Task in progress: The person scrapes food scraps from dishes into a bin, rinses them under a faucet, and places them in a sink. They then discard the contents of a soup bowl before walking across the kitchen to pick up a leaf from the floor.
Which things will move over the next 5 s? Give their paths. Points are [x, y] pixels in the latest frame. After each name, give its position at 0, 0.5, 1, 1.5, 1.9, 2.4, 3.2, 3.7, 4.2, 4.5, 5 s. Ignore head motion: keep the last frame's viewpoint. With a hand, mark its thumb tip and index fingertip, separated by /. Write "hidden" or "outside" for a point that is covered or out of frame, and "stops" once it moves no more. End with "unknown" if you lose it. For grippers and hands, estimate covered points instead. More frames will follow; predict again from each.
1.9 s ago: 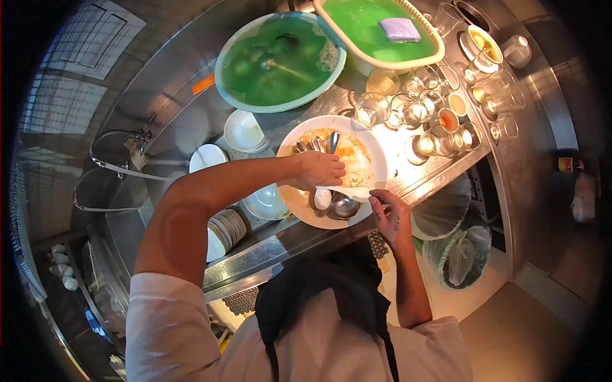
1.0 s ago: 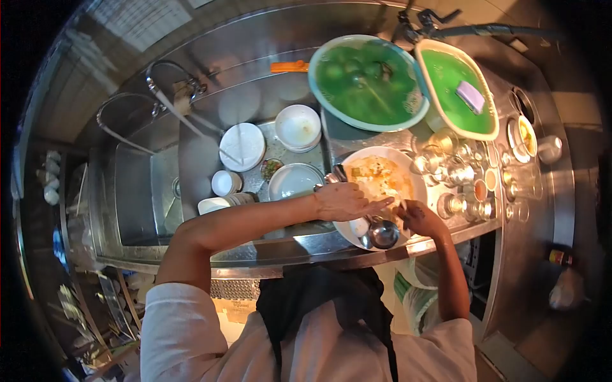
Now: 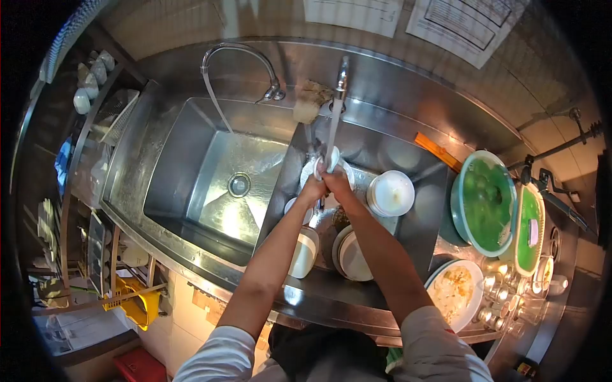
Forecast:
bunch of spoons and ladle: [325, 169] [328, 164] [484, 196] hidden hidden hidden hidden hidden hidden hidden hidden
large white plate with heavy sauce stains: [454, 295] [454, 295] [454, 295] [450, 298] [446, 298] [404, 259] [405, 265] [419, 256] [402, 214] [348, 191] [352, 175]
large white plate with light stains: hidden hidden hidden hidden hidden [399, 254] [331, 164] [334, 200] [347, 173] [326, 179] [319, 186]
left hand: [331, 178]/[331, 179] [334, 193]/[324, 170] [371, 269]/[370, 260] [435, 284]/[428, 280] [439, 284]/[442, 282] [356, 241]/[364, 241] [315, 145]/[308, 143] [310, 184]/[311, 186] [325, 160]/[327, 155] [307, 163]/[308, 166] [295, 167]/[297, 169]
right hand: [319, 163]/[321, 167] [319, 166]/[315, 164] [485, 210]/[489, 200] [481, 300]/[494, 295] [466, 311]/[472, 307] [453, 262]/[456, 259] [419, 301]/[429, 286] [432, 296]/[443, 281] [422, 247]/[433, 231] [379, 211]/[386, 194] [377, 152]/[372, 138]

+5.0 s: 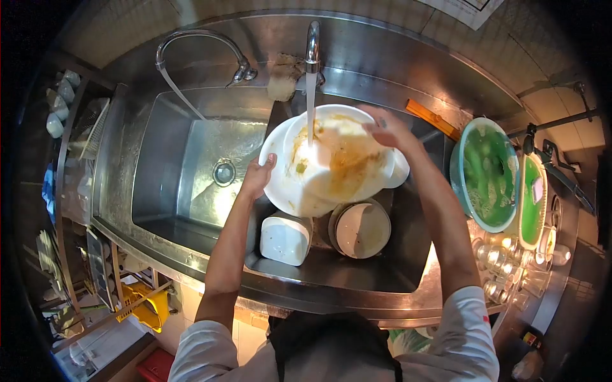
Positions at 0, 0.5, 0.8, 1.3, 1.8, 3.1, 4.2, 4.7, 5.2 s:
large white plate with heavy sauce stains: [338, 154] [318, 152] [291, 156] [333, 178] [316, 157] [353, 206] [356, 179] [361, 194] [360, 211]
large white plate with light stains: [304, 170] [297, 157] [286, 156] hidden hidden [356, 210] [363, 212] [363, 212] hidden
stack of shallow white dishes: [361, 229] [361, 229] [361, 229] [361, 229] [361, 229] [371, 237] stops
left hand: [274, 152]/[278, 154] [267, 143]/[270, 145] [247, 134]/[256, 141] [300, 195]/[306, 190] [289, 148]/[294, 140] [345, 197]/[352, 184] [343, 174]/[355, 161] [350, 185]/[360, 175] [362, 192]/[360, 177]
right hand: [365, 127]/[358, 111] [358, 139]/[364, 137] [324, 150]/[322, 142] [368, 154]/[373, 143] [366, 155]/[356, 154] [359, 232]/[356, 222] [361, 225]/[360, 219] [362, 227]/[358, 220] [364, 230]/[359, 223]

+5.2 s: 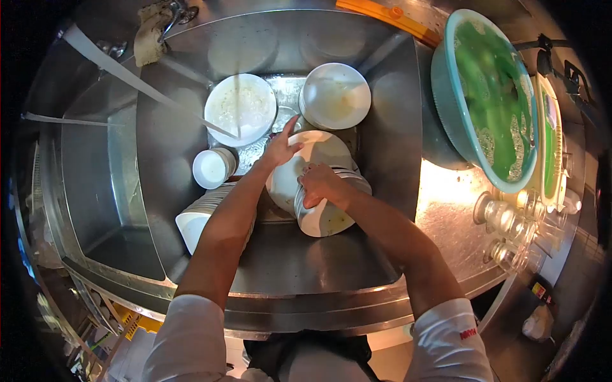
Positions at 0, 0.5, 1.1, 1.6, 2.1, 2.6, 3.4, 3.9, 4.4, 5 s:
large white plate with heavy sauce stains: [306, 170] [312, 183] hidden hidden hidden hidden hidden hidden hidden hidden
stack of shallow white dishes: [332, 203] [328, 191] [334, 198] stops
white soup bowl: hidden hidden hidden [558, 191] [558, 191] [558, 191] [568, 213] [588, 262] [547, 313] [472, 329]
small white plate: hidden hidden hidden [551, 193] [551, 193] [551, 193] [560, 216] [579, 265] [529, 317] [460, 319]
left hand: [303, 144]/[298, 123] [306, 151]/[305, 148] [261, 134]/[271, 134] [177, 122]/[185, 123] [474, 249]/[466, 235] [577, 224]/[572, 218] [573, 204]/[570, 201] unknown
right hand: [314, 198]/[308, 188] [310, 178]/[313, 175] [294, 162]/[304, 139] [205, 154]/[217, 112] [545, 318]/[540, 311] [562, 209]/[554, 203] [566, 225]/[564, 220] [583, 278]/[583, 269] [543, 329]/[547, 314] [467, 347]/[478, 331]

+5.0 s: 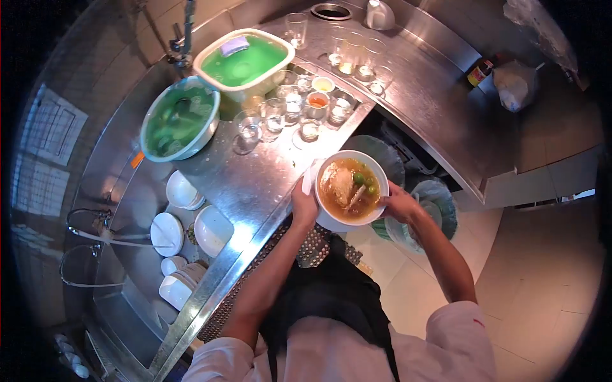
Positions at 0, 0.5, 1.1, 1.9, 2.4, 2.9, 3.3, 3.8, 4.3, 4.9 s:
white soup bowl: [351, 188] [393, 179] [399, 153] [399, 160] [389, 161] [393, 165] [392, 159] [404, 190] [360, 199] [153, 210]
small white plate: [335, 198] [364, 166] [362, 163] [361, 163] [367, 170] [368, 172] [362, 179] [333, 209] [153, 238] [156, 238]
left hand: [317, 181]/[313, 172] [363, 155]/[359, 152] [365, 167]/[361, 163] [363, 158]/[358, 151] [369, 165]/[363, 158] [370, 169]/[363, 159] [362, 177]/[355, 166] [310, 214]/[300, 206] [141, 255]/[142, 256] [151, 248]/[147, 251]
right hand: [376, 203]/[371, 180] [400, 189]/[409, 175] [400, 171]/[409, 149] [403, 177]/[413, 159] [391, 175]/[401, 158] [395, 182]/[403, 163] [401, 172]/[396, 154] [410, 208]/[412, 200] [365, 222]/[367, 206] [160, 213]/[160, 197]

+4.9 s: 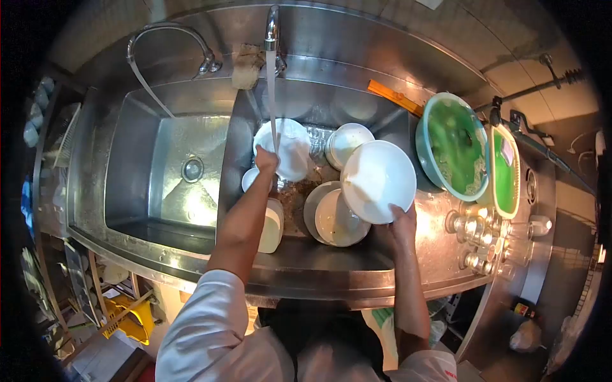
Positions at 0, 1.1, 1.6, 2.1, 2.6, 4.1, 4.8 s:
white soup bowl: [379, 181] [365, 186] [273, 148] [359, 144] [363, 143] hidden hidden
clear glass mug: [520, 188] [520, 188] [520, 188] [520, 188] [520, 188] [520, 188] [522, 175]
clear glass mug: [516, 256] [516, 256] [516, 256] [516, 256] [516, 256] [516, 256] [528, 228]
small clear glass: [504, 271] [504, 271] [504, 271] [504, 271] [504, 271] [504, 271] [521, 239]
left hand: [271, 152]/[260, 146] [325, 139]/[340, 144] [340, 189]/[335, 186] [321, 192]/[320, 192] [273, 132]/[276, 132] [534, 224]/[540, 221] [529, 182]/[528, 177]
right hand: [393, 206]/[402, 189] [376, 203]/[385, 193] [299, 147]/[295, 130] [362, 153]/[365, 156] [326, 149]/[328, 150] [513, 272]/[524, 267] [526, 238]/[531, 235]

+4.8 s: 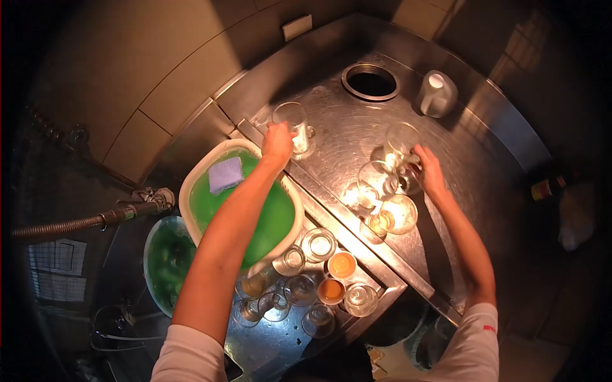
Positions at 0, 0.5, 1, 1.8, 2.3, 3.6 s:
clear glass mug: [294, 130] [268, 115] stops
tall clear glass: [372, 186] [372, 186] [385, 185] [291, 136] [293, 134] [271, 186]
tall glass with yellow drink residue: [392, 217] [392, 217] [392, 217] [332, 136] stops
clear glass mug: [400, 146] [303, 96] stops
small clear glass: [408, 174] [305, 121] [304, 120] [304, 120] [304, 120] hidden
clear drinking glass: [274, 305] [274, 305] [274, 305] [274, 305] [274, 305] [305, 347]
left hand: [294, 133]/[286, 129] [272, 119]/[262, 109] [372, 203]/[394, 160] [298, 141]/[284, 108] [303, 145]/[297, 109] [306, 313]/[305, 292]
right hand: [408, 165]/[411, 153] [309, 109]/[308, 92] [389, 207]/[391, 149] [325, 139]/[335, 105] [320, 116]/[305, 110] [317, 375]/[309, 367]

